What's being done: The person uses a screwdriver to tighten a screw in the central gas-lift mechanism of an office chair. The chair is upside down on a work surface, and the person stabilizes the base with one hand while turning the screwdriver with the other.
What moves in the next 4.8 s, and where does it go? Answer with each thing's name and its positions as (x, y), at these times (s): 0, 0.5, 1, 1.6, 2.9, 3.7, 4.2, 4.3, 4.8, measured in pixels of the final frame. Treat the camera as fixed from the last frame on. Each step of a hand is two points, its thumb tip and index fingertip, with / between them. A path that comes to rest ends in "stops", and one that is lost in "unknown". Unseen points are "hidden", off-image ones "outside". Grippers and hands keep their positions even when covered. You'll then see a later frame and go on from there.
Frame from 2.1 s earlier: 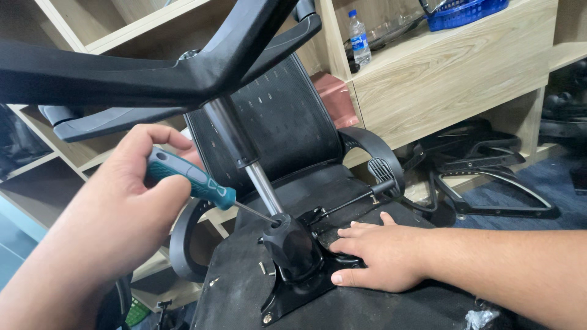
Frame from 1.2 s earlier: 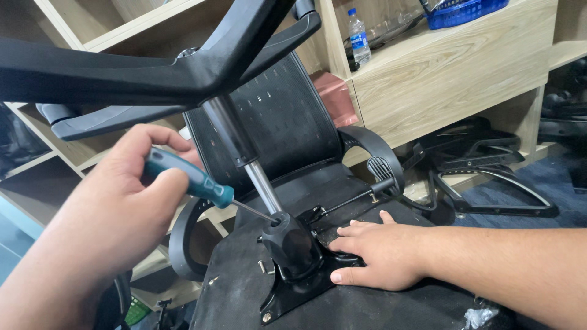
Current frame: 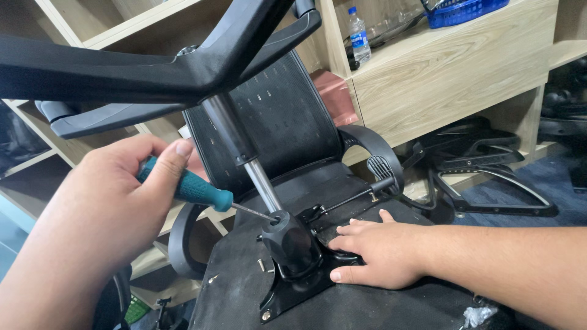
left hand: (187, 165)/(188, 164) (187, 163)/(177, 181) (183, 165)/(177, 175) (185, 167)/(188, 153) (182, 157)/(189, 168) (181, 162)/(181, 174) (181, 163)/(187, 163) (178, 163)/(181, 169) (186, 175)/(182, 167)

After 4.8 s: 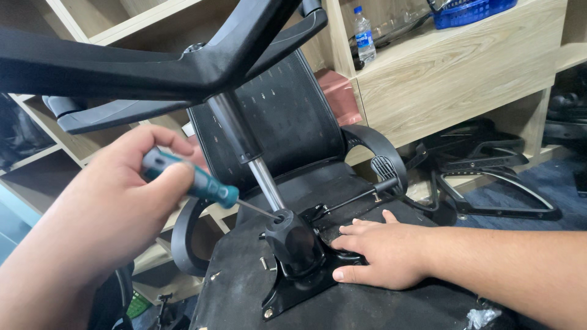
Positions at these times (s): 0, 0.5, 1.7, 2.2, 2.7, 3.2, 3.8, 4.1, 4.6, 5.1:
left hand: (189, 172)/(186, 163) (185, 173)/(194, 151) (182, 152)/(177, 172) (179, 151)/(180, 170) (179, 164)/(187, 162) (179, 157)/(179, 164) (187, 166)/(186, 144) (184, 159)/(181, 173) (187, 157)/(182, 165) (175, 169)/(184, 159)

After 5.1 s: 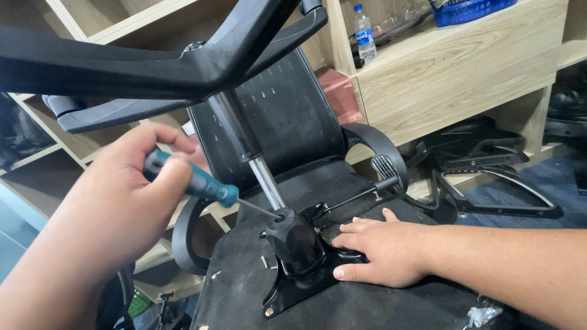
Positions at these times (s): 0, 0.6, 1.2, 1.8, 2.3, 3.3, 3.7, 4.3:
teal-handled screwdriver: (204, 184) (210, 178) (211, 173) (202, 191) (202, 192) (202, 191) (203, 191) (205, 184)
left hand: (177, 168)/(187, 158) (199, 171)/(203, 132) (194, 151)/(195, 148) (184, 159)/(174, 182) (186, 165)/(188, 164) (184, 171)/(188, 169) (190, 162)/(195, 158) (190, 173)/(190, 167)

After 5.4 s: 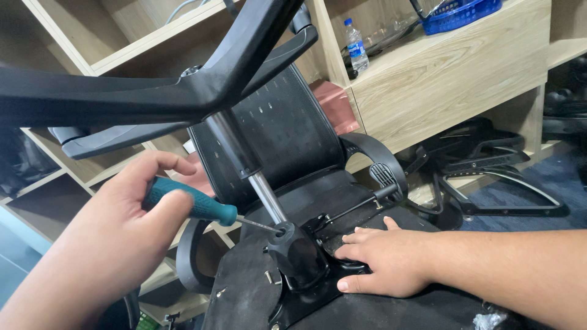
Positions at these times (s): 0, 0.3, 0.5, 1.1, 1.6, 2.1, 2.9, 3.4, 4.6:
left hand: (194, 187)/(200, 170) (190, 200)/(190, 175) (187, 193)/(190, 180) (187, 204)/(183, 178) (190, 188)/(192, 183) (187, 191)/(185, 182) (183, 190)/(184, 186) (181, 199)/(186, 186) (185, 186)/(179, 207)

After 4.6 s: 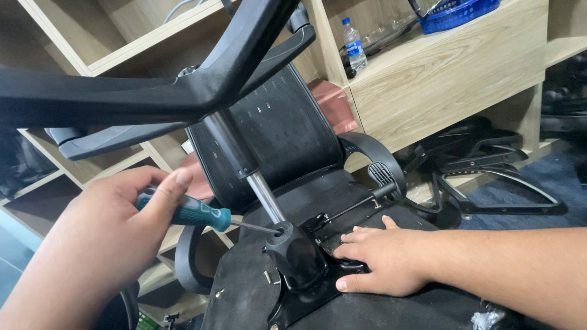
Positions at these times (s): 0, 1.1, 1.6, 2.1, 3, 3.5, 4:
left hand: (183, 187)/(177, 208) (182, 200)/(187, 184) (188, 187)/(191, 187) (181, 197)/(189, 177) (187, 194)/(190, 185) (187, 207)/(193, 175) (188, 200)/(198, 171)

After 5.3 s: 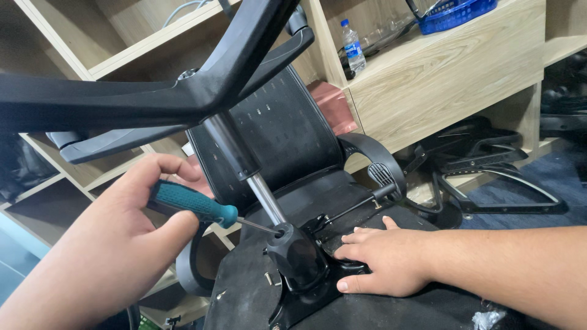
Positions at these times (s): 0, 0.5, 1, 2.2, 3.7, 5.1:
left hand: (204, 206)/(205, 173) (189, 200)/(187, 183) (187, 193)/(188, 193) (180, 195)/(185, 198) (182, 195)/(187, 179) (187, 182)/(182, 197)
right hand: (345, 289)/(339, 253) (344, 290)/(340, 253) (345, 290)/(339, 255) (344, 288)/(339, 255) (344, 289)/(339, 255) (342, 287)/(325, 248)

